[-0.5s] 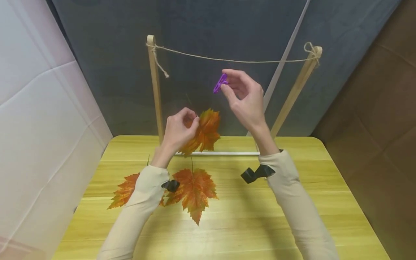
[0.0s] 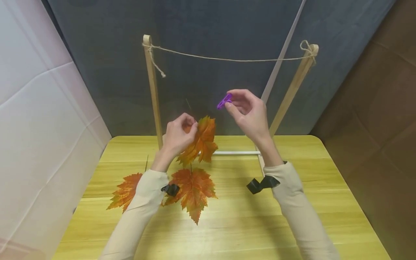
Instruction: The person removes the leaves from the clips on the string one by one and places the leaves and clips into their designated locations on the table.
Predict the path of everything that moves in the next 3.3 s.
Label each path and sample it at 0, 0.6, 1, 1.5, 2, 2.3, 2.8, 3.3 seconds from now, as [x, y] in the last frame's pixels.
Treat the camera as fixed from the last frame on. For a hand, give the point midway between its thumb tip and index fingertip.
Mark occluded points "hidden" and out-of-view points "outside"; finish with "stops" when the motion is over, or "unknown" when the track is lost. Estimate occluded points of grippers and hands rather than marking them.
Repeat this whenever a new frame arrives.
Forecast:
orange maple leaf: [202, 141] [204, 151] [210, 158] [220, 168] [225, 176] [228, 182] [236, 188] [240, 191]
purple clip: [224, 101] [235, 120] [240, 131] [249, 144] [258, 155] [260, 164] [268, 180] [276, 195]
left hand: [188, 125] [190, 134] [196, 140] [206, 148] [214, 156] [217, 160] [223, 166] [226, 169]
right hand: [218, 100] [228, 118] [235, 131] [245, 144] [252, 156] [255, 164] [263, 180] [269, 194]

